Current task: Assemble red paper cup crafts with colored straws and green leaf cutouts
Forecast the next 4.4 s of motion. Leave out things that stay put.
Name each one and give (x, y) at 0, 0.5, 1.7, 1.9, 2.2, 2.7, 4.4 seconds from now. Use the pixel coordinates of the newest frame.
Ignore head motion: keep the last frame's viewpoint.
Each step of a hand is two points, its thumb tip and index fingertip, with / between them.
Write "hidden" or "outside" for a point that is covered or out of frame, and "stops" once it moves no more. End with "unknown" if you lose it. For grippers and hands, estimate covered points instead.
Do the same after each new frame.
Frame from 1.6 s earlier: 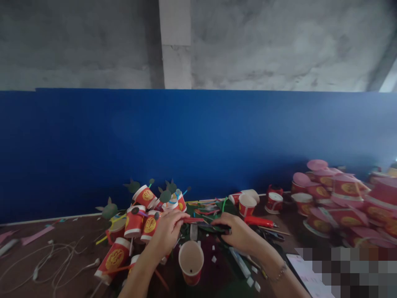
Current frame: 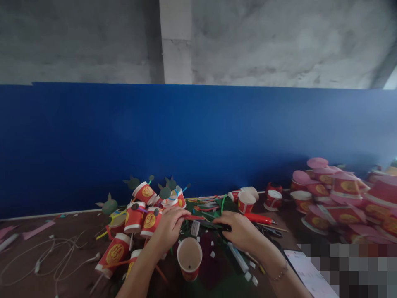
black-handled scissors: (214, 225) (213, 226) (213, 226) (213, 226) (214, 227) (214, 228) (271, 244)
red paper strip: (193, 218) (193, 218) (194, 219) (193, 219) (193, 218) (193, 219) (198, 226)
left hand: (183, 216)/(191, 216) (183, 217)/(192, 217) (185, 218)/(193, 217) (184, 217)/(192, 217) (183, 217)/(191, 217) (183, 217)/(191, 217) (203, 223)/(198, 220)
right hand: (228, 231)/(212, 224) (227, 234)/(214, 223) (224, 235)/(211, 225) (225, 235)/(214, 224) (228, 235)/(215, 227) (227, 235)/(215, 228) (215, 238)/(210, 239)

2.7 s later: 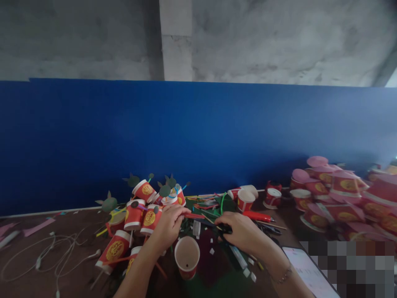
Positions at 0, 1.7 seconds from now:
black-handled scissors: (213, 225) (270, 241)
red paper strip: (193, 216) (197, 223)
left hand: (182, 214)/(191, 214) (202, 221)/(197, 217)
right hand: (226, 233)/(214, 226) (214, 235)/(210, 236)

